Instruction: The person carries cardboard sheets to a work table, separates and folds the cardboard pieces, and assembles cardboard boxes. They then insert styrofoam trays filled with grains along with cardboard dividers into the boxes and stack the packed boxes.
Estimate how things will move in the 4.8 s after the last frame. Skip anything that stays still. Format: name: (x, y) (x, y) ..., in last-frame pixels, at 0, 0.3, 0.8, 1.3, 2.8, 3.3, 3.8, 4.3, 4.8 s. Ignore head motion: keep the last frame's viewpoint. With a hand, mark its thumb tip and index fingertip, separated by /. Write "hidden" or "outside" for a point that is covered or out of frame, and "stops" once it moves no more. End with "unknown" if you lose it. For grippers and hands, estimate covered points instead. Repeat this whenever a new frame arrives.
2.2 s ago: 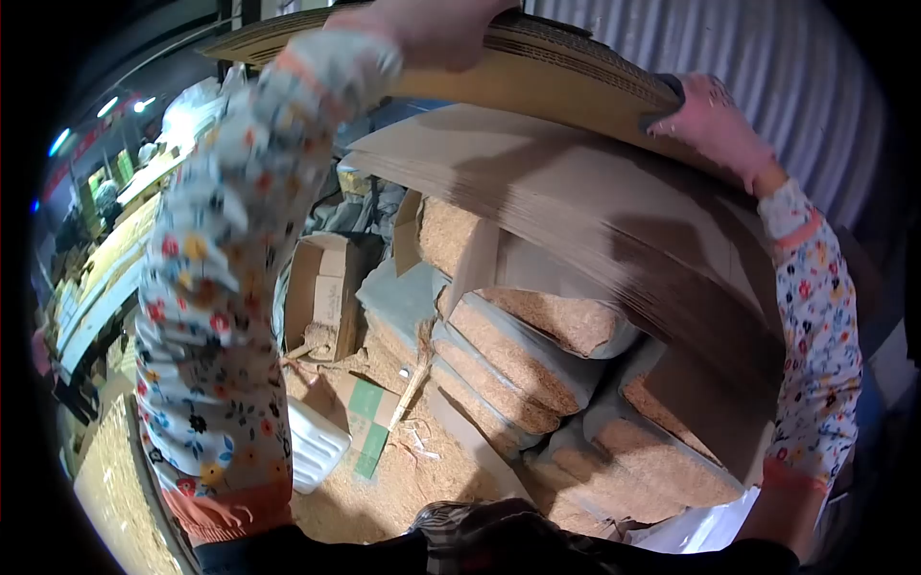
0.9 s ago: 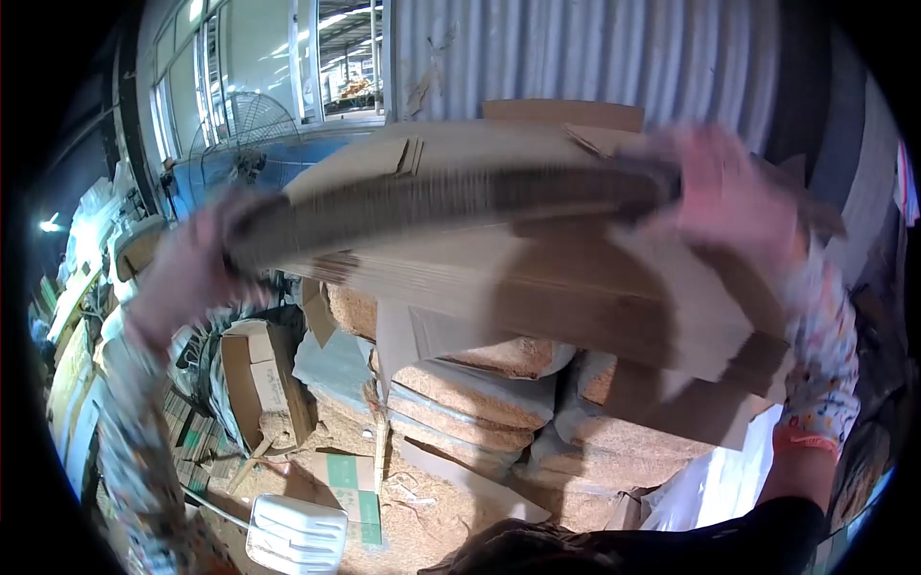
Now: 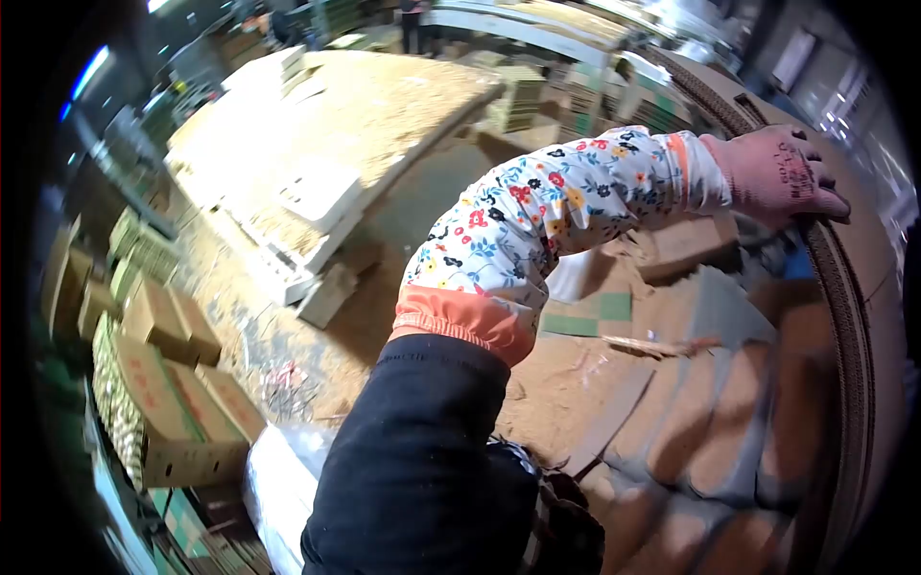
stack of long brown cardboard sheets: (856, 302) (453, 33) (167, 86) (163, 121) (175, 140) (188, 153) (198, 129) (204, 127) (188, 131)
left hand: (799, 218)/(840, 216) (282, 85)/(274, 52) (113, 155)/(109, 138) (135, 158)/(136, 143) (161, 183)/(165, 184) (178, 182)/(183, 172) (194, 127)/(203, 125) (203, 120)/(211, 112) (188, 123)/(192, 125)

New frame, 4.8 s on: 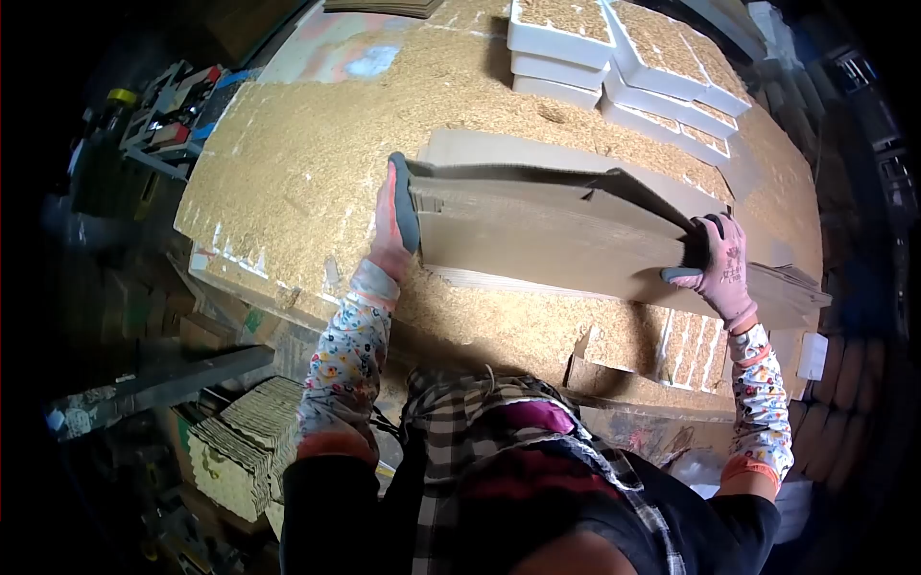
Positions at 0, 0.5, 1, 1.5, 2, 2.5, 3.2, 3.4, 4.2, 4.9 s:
stack of long brown cardboard sheets: (590, 237) (626, 262) (650, 250) (695, 157) (682, 230) (666, 184) (691, 232) (686, 204) (688, 227) (641, 285)
bunch of small cardboard dividers: hidden hidden hidden hidden hidden outside (641, 124) stops
left hand: (394, 161)/(431, 165) (550, 250)/(541, 188) (563, 135)/(552, 134) (626, 138)/(622, 64) (553, 201)/(552, 163) (437, 49)/outside (610, 219)/(621, 189) (624, 184)/(603, 137) (519, 98)/(567, 43) (571, 218)/(602, 181)
right hand: (667, 284)/(700, 217) (626, 265)/(635, 215) (634, 253)/(648, 215) (683, 189)/(700, 134) (614, 177)/(626, 157) (582, 200)/(575, 184) (697, 253)/(725, 194) (694, 224)/(712, 191) (653, 234)/(651, 183) (750, 278)/(763, 256)

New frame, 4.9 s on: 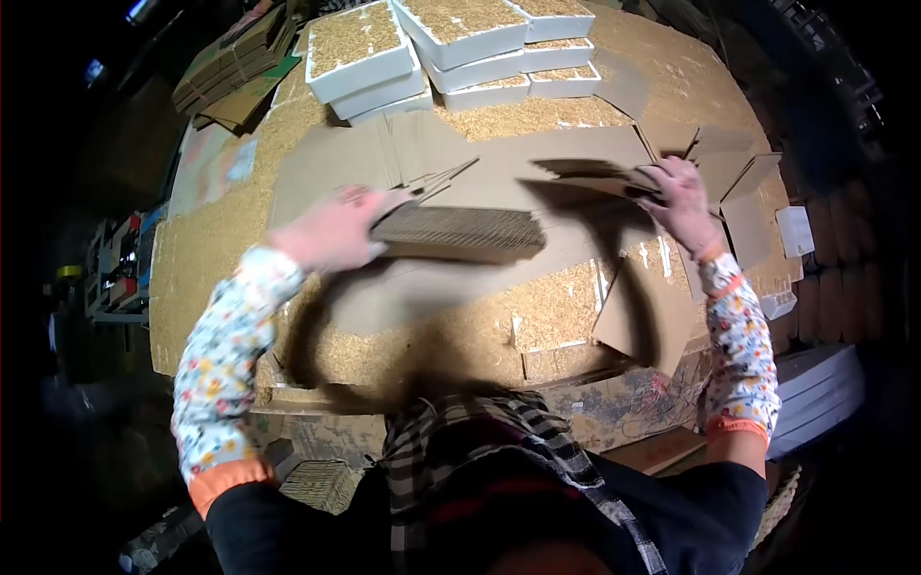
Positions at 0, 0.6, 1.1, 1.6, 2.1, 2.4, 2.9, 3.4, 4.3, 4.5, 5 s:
stack of long brown cardboard sheets: (489, 273) (500, 224) (446, 113) (447, 195) (542, 221) (561, 206) (627, 162) (663, 179) (661, 170) (650, 155) (695, 149)
bunch of small cardboard dividers: (453, 233) (443, 97) (439, 17) stops
bunch of small cardboard dividers: hidden hidden hidden hidden (352, 261) (304, 149) (426, 144) stops
bunch of brown cardboard panels: hidden hidden hidden hidden hidden hidden hidden hidden (511, 344) (510, 322) (316, 90)
left hand: (378, 249)/(401, 195) (449, 301)/(452, 240) (400, 137)/(391, 96) (395, 213)/(353, 179) (327, 293)/(316, 245) (394, 186)/(385, 106) (532, 195)/(496, 150) (554, 184)/(538, 98) (655, 321)/(619, 310) (656, 332)/(618, 309) (648, 140)/(627, 50)
right hand: (643, 197)/(645, 165) (558, 278)/(546, 223) (530, 121)/(516, 94) (474, 207)/(483, 147) (529, 237)/(519, 195) (442, 256)/(439, 207) (601, 180)/(607, 149) (578, 207)/(572, 158) (647, 229)/(615, 182) (657, 217)/(634, 174) (646, 247)/(645, 216)

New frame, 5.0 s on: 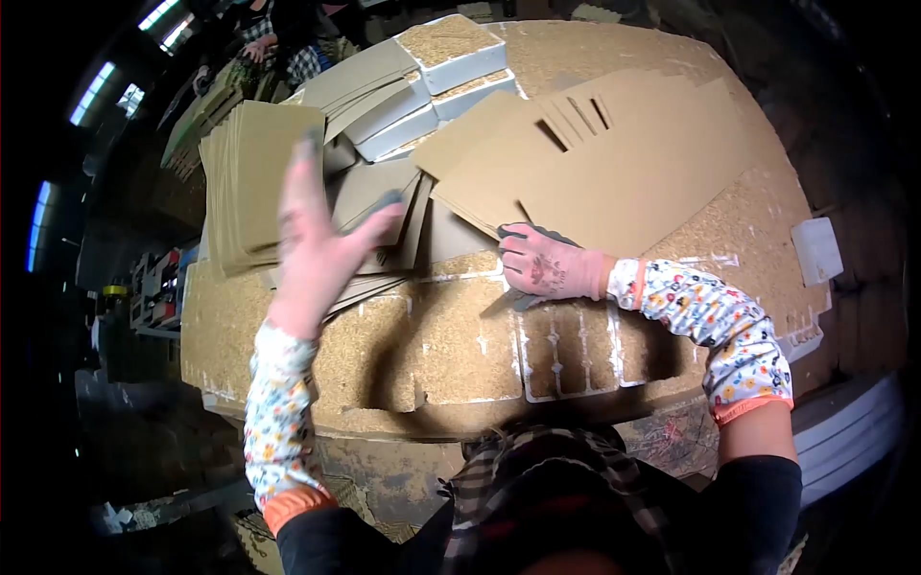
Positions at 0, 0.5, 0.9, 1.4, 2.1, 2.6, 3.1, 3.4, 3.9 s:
stack of long brown cardboard sheets: (604, 172) (628, 160) (654, 172) (687, 208) (675, 243) (701, 160) (651, 186) (642, 182) (652, 183)
bunch of brown cardboard panels: (259, 180) (261, 217) stops
bunch of slotted cardboard pieces: hidden hidden hidden hidden hidden hidden (822, 162) (781, 396) (742, 386)
left hand: (389, 209)/(312, 141) (481, 106)/(443, 117) (583, 99)/(588, 123) (631, 190)/(615, 171) (518, 170)/(502, 168) (651, 211)/(624, 152) (589, 200)/(585, 178) (582, 191)/(580, 160) (589, 211)/(578, 173)
right hand: (534, 304)/(521, 270) (702, 248)/(710, 238) (669, 230)/(660, 223) (677, 304)/(673, 273) (754, 251)/(756, 218) (752, 174)/(752, 148) (830, 182)/(838, 165) (796, 404)/(805, 397) (765, 388)/(765, 385)

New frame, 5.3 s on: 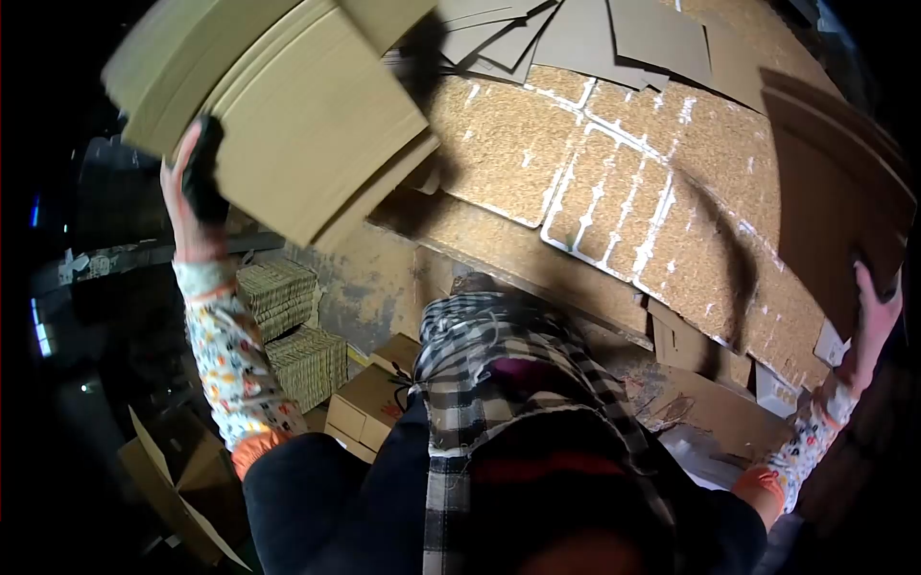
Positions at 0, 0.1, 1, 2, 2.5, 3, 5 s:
stack of long brown cardboard sheets: (288, 115) (265, 194) (306, 218) (687, 377) (654, 356) (554, 308) (567, 286)
left hand: (193, 140)/(207, 118) (204, 224)/(215, 207) (253, 242)/(278, 226) (696, 407)/(728, 391) (651, 398)/(682, 362) (310, 263)/(313, 238) (211, 134)/(221, 118)
right hand: (865, 262)/(883, 240) (767, 312)/(797, 277) (349, 232)/(354, 193) (694, 409)/(706, 400) (663, 389)/(690, 385) (564, 272)/(598, 289) (291, 198)/(308, 186)

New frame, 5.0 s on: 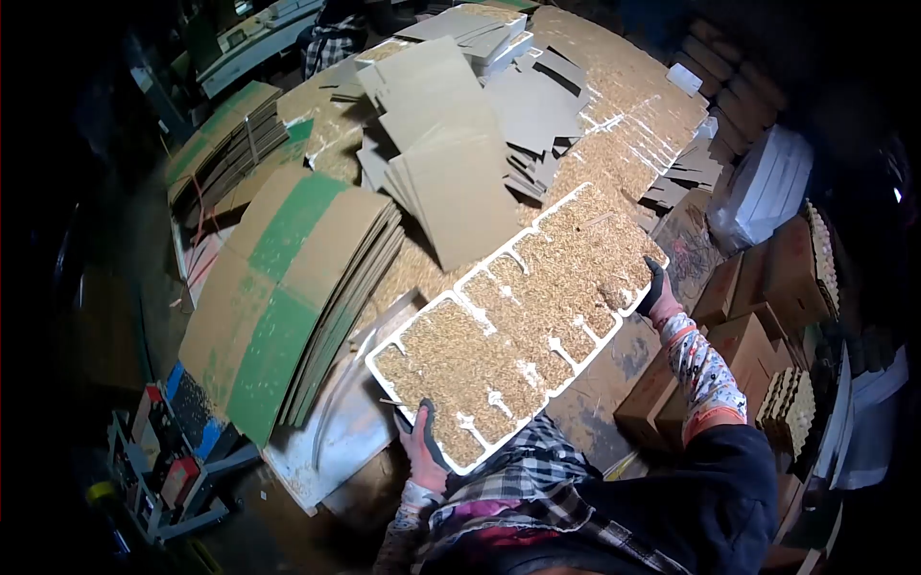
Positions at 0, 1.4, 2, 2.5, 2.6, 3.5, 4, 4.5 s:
row of grain-filled foam trays: (518, 323) (603, 180) (603, 180) (603, 180) (603, 180) (603, 180) (603, 180) hidden
stack of flattened green-striped boxes: (288, 295) (304, 313) (389, 441) (372, 454) stops
row of grain-filled foam trays: hidden hidden (300, 327) (300, 327) (296, 329) (302, 332) (221, 284) (249, 308)
right hand: (644, 258)/(629, 252) (366, 213)/(360, 222) (490, 365)/(477, 374) (331, 314)/(339, 291) (334, 306)/(347, 306) (346, 285)/(346, 291) (293, 269)/(297, 231) (293, 269)/(278, 217)

